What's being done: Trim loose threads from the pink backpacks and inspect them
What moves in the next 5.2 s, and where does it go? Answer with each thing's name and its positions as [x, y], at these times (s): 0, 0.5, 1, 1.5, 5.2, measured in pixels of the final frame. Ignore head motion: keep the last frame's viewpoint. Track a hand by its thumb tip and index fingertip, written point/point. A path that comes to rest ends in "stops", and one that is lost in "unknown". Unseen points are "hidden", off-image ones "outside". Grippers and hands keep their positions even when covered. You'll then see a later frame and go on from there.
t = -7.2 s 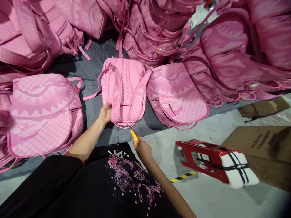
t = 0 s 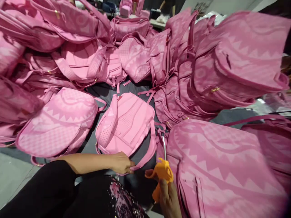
yellow air blow gun: [162, 173] [171, 155] [144, 146] [124, 173] [102, 213]
pink patterned backpack: [126, 126] [124, 151] [116, 152] [123, 151] [120, 145]
left hand: [135, 175]/[131, 173] [103, 148]/[102, 138] [86, 143]/[96, 153] [96, 145]/[100, 141] [101, 178]/[114, 171]
right hand: [160, 175]/[150, 174] [171, 153]/[162, 155] [133, 149]/[139, 158] [124, 165]/[131, 177] [99, 217]/[101, 215]

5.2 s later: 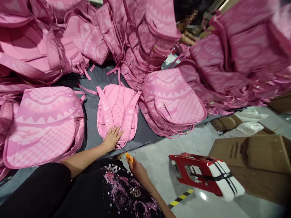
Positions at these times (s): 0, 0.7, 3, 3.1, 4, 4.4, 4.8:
yellow air blow gun: [130, 159] [140, 162] [144, 129] [143, 139] [138, 139] [130, 133] [136, 130]
pink patterned backpack: [118, 114] [119, 106] [114, 112] [113, 114] [116, 112] [120, 112] [119, 111]
left hand: [117, 144]/[123, 132] [125, 128]/[125, 131] [115, 108]/[112, 114] [115, 108]/[113, 114] [121, 110]/[118, 114] [122, 109]/[119, 113] [121, 108]/[123, 109]
right hand: [129, 161]/[130, 161] [138, 166]/[135, 157] [142, 131]/[146, 134] [140, 142]/[144, 146] [140, 132]/[136, 139] [129, 129]/[127, 138] [134, 132]/[138, 136]

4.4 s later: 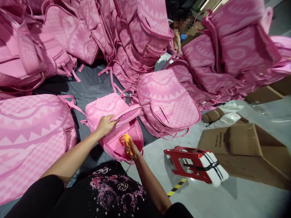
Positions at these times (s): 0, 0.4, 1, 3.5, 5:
yellow air blow gun: [127, 141] [133, 138] [144, 137] [109, 104] [69, 122]
pink patterned backpack: [115, 124] [114, 123] [115, 120] [175, 81] [175, 81]
left hand: [117, 120]/[114, 124] [116, 119]/[118, 119] [108, 141]/[116, 132] [109, 110]/[97, 102] [88, 112]/[83, 112]
right hand: [126, 137]/[124, 147] [131, 140]/[135, 144] [139, 139]/[147, 141] [105, 98]/[106, 101] [101, 103]/[102, 103]

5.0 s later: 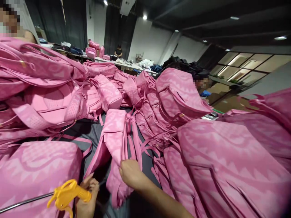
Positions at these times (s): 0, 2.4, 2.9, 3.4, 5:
yellow air blow gun: [68, 193] outside [192, 214] outside outside
pink patterned backpack: [117, 151] [117, 207] [122, 195] [123, 196] [131, 203]
left hand: [95, 183]/[91, 176] outside outside [87, 209]/[88, 215] [103, 215]/outside
right hand: [116, 168]/[116, 168] outside outside outside outside

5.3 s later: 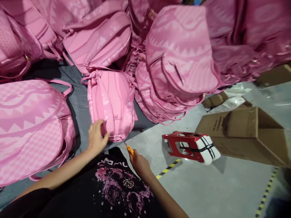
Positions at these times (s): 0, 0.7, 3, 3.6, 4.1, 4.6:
yellow air blow gun: [130, 151] [162, 154] [132, 129] [133, 129] [123, 127] [120, 125]
pink patterned backpack: [111, 103] [135, 102] [101, 111] [108, 109] [110, 106] [120, 105]
left hand: [111, 131]/[106, 119] [126, 115]/[117, 99] [109, 99]/[108, 104] [115, 101]/[114, 104] [120, 99]/[116, 102] [129, 102]/[123, 104]
right hand: [133, 154]/[134, 154] [161, 157]/[155, 149] [132, 123]/[135, 129] [133, 121]/[131, 128] [126, 121]/[123, 129] [120, 124]/[119, 124]

